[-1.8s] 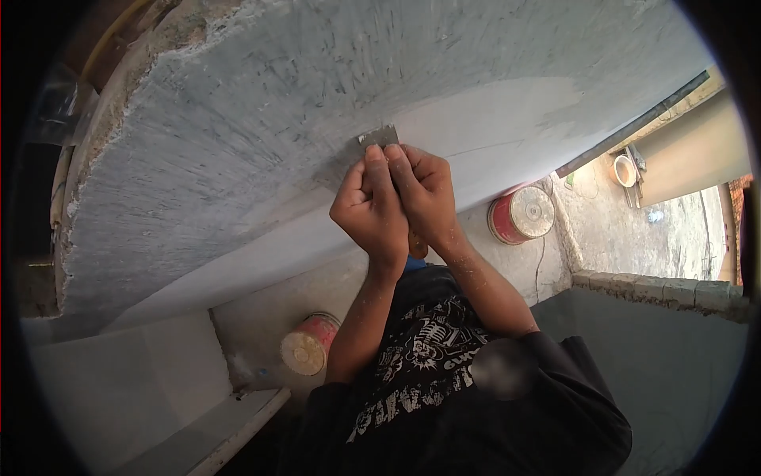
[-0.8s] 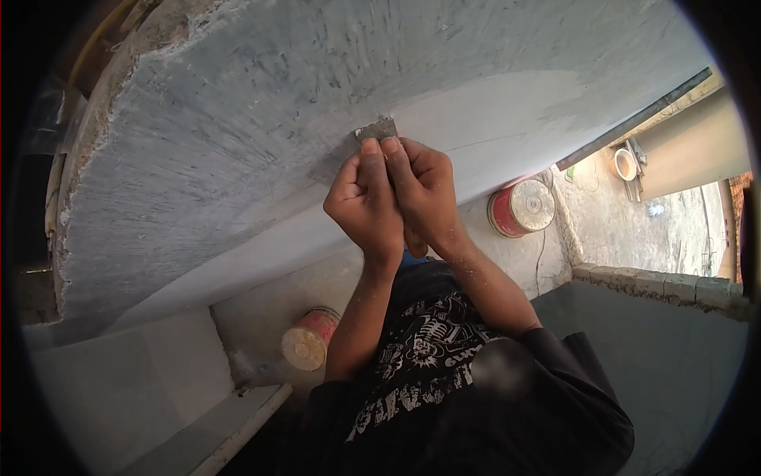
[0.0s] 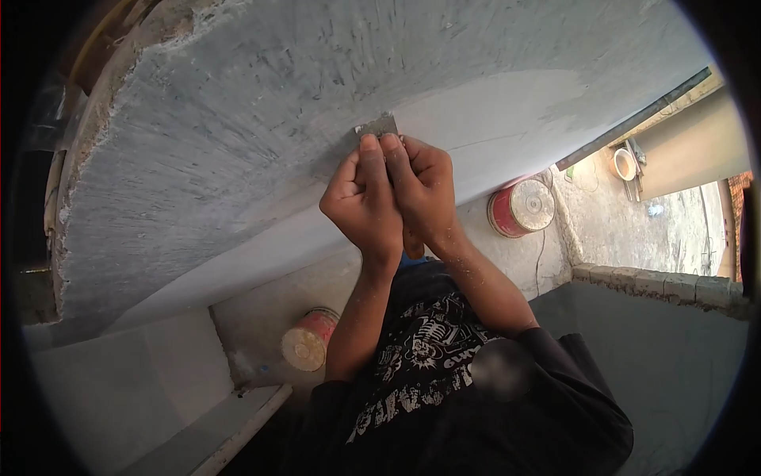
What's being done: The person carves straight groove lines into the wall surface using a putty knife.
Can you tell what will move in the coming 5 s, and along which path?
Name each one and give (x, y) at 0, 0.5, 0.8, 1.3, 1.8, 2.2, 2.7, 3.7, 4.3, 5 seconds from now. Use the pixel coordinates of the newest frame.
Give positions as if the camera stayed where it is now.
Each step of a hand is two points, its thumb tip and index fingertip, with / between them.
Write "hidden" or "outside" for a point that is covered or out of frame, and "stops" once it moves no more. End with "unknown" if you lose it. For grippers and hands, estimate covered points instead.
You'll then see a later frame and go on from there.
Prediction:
putty knife with wooden handle: (394, 177) (396, 180) (397, 182) (397, 180) (402, 181) (406, 216) (402, 191) (405, 186) (471, 219) (517, 259)
left hand: (368, 147)/(388, 160) (368, 142)/(389, 151) (372, 147)/(391, 156) (373, 142)/(391, 151) (378, 146)/(396, 160) (376, 182)/(390, 186) (389, 172)/(404, 174) (382, 164)/(402, 173) (430, 212)/(423, 212) (448, 258)/(435, 243)
right hand: (384, 140)/(374, 169) (388, 138)/(374, 164) (389, 141)/(376, 166) (391, 136)/(380, 167) (397, 144)/(380, 170) (396, 187)/(388, 201) (402, 174)/(395, 185) (401, 167)/(392, 185) (465, 202)/(468, 211) (523, 250)/(511, 250)

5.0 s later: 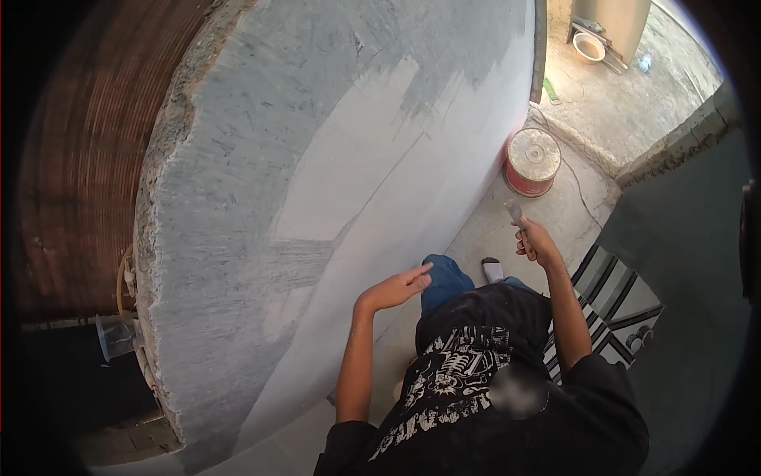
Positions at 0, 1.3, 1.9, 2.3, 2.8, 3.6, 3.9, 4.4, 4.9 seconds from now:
putty knife with wooden handle: (522, 230) (368, 267) (360, 268) (363, 263) (372, 256) (365, 258) (367, 256) (367, 260) (374, 262)
left hand: (430, 281)/(425, 270) (369, 271)/(359, 241) (364, 262)/(355, 235) (366, 256)/(358, 232) (372, 251)/(363, 227) (370, 257)/(359, 232) (370, 253)/(360, 228) (371, 256)/(358, 231) (363, 263)/(363, 244)
right hand: (521, 219)/(513, 224) (367, 230)/(361, 253) (361, 225)/(357, 248) (365, 220)/(360, 242) (366, 220)/(363, 238) (366, 221)/(361, 240) (367, 216)/(362, 235) (364, 221)/(359, 239) (369, 231)/(367, 238)

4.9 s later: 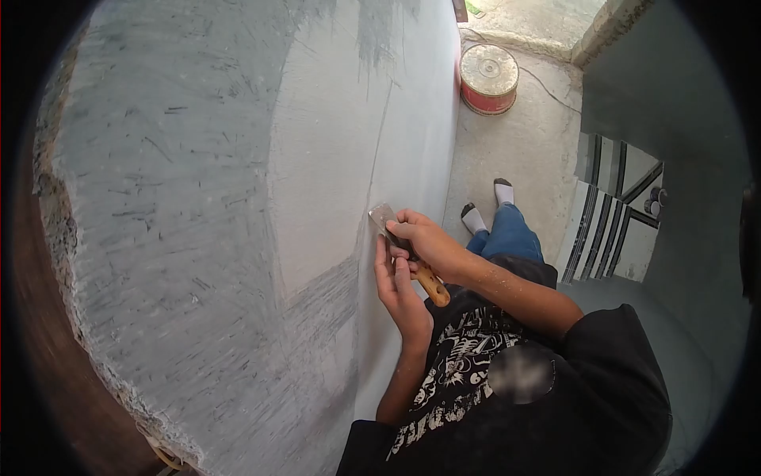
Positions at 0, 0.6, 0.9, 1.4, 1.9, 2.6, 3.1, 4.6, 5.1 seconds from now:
putty knife with wooden handle: (409, 253) (407, 279) (410, 281) (400, 257) (400, 234) (399, 234) (398, 229) (406, 206) (404, 219)
left hand: (398, 261)/(384, 239) (392, 284)/(372, 252) (402, 291)/(379, 255) (403, 262)/(371, 228) (402, 228)/(374, 206) (404, 232)/(379, 207) (400, 225)/(379, 201) (409, 197)/(386, 175) (405, 215)/(380, 191)
right hand: (386, 221)/(387, 231) (391, 269)/(393, 275) (392, 242)/(386, 259) (380, 224)/(389, 252) (380, 203)/(384, 222) (386, 206)/(389, 227) (385, 197)/(387, 217) (388, 176)/(391, 197) (387, 186)/(387, 202)

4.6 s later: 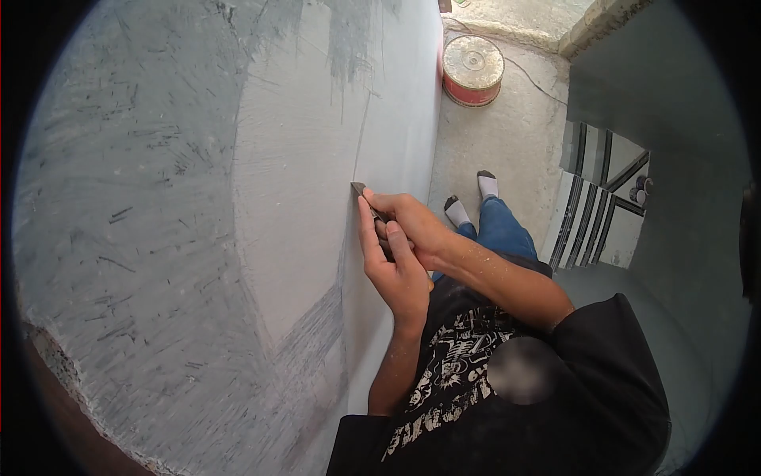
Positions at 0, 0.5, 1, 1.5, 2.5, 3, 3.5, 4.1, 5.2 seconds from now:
putty knife with wooden handle: (388, 232) (385, 245) (388, 230) (390, 229) (389, 218) (394, 200) (397, 181) (402, 167) (400, 170)
left hand: (390, 225)/(366, 199) (386, 242)/(360, 216) (389, 224)/(360, 202) (387, 218)/(361, 196) (386, 210)/(362, 184) (389, 190)/(366, 165) (392, 172)/(368, 149) (393, 151)/(369, 130) (396, 156)/(372, 134)
right hand: (368, 198)/(371, 223) (367, 209)/(367, 227) (371, 198)/(371, 214) (368, 190)/(367, 208) (365, 178)/(365, 204) (368, 159)/(367, 186) (370, 142)/(372, 167) (371, 129)/(373, 153) (373, 133)/(375, 158)

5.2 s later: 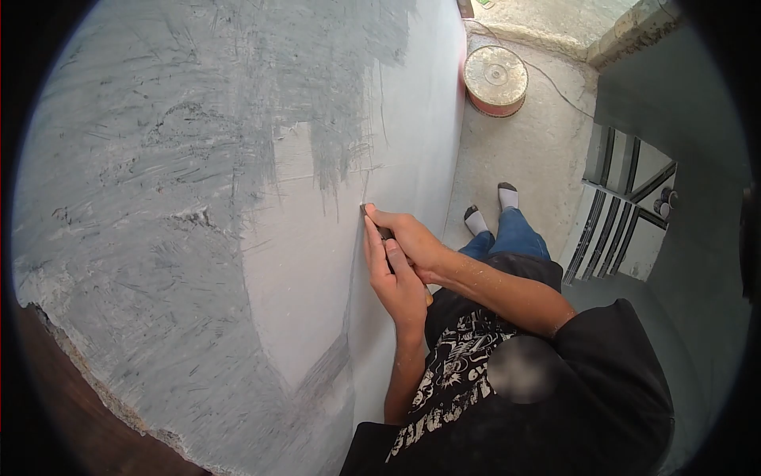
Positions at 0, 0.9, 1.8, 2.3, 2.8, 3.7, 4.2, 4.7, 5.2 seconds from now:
putty knife with wooden handle: (395, 251) (396, 244) (400, 232) (402, 224) (439, 215) (502, 225) (474, 260) (389, 339) (378, 353)
left hand: (389, 245)/(370, 216) (390, 236)/(371, 207) (391, 223)/(373, 197) (392, 213)/(373, 188) (412, 229)/(375, 200) (471, 420)/(475, 385) (430, 376)/(420, 336) (372, 351)/(367, 312) (364, 361)/(358, 321)
right hand: (373, 209)/(374, 237) (372, 199)/(377, 228) (376, 184)/(383, 210) (376, 177)/(383, 206) (422, 173)/(437, 192) (496, 208)/(497, 207) (468, 251)/(469, 234) (368, 335)/(365, 302) (366, 353)/(353, 322)

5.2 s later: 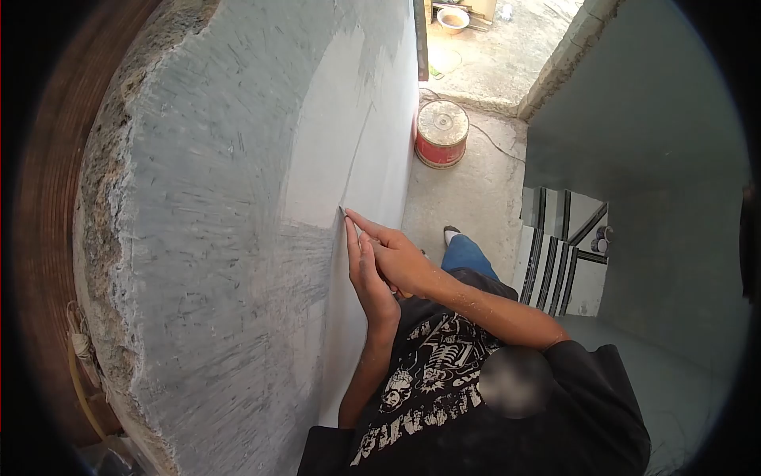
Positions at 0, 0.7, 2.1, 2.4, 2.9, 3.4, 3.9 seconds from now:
putty knife with wooden handle: (373, 250) (370, 246) (374, 226) (375, 228) (374, 227) (378, 219) (376, 220)
left hand: (362, 245)/(350, 219) (367, 243)/(348, 216) (370, 217)/(350, 197) (371, 219)/(353, 200) (371, 222)/(352, 201) (376, 214)/(354, 195) (372, 213)/(355, 193)
right hand: (363, 238)/(348, 211) (359, 235)/(347, 209) (360, 215)/(351, 196) (367, 222)/(353, 200) (362, 217)/(349, 198) (362, 207)/(351, 188) (362, 208)/(350, 192)

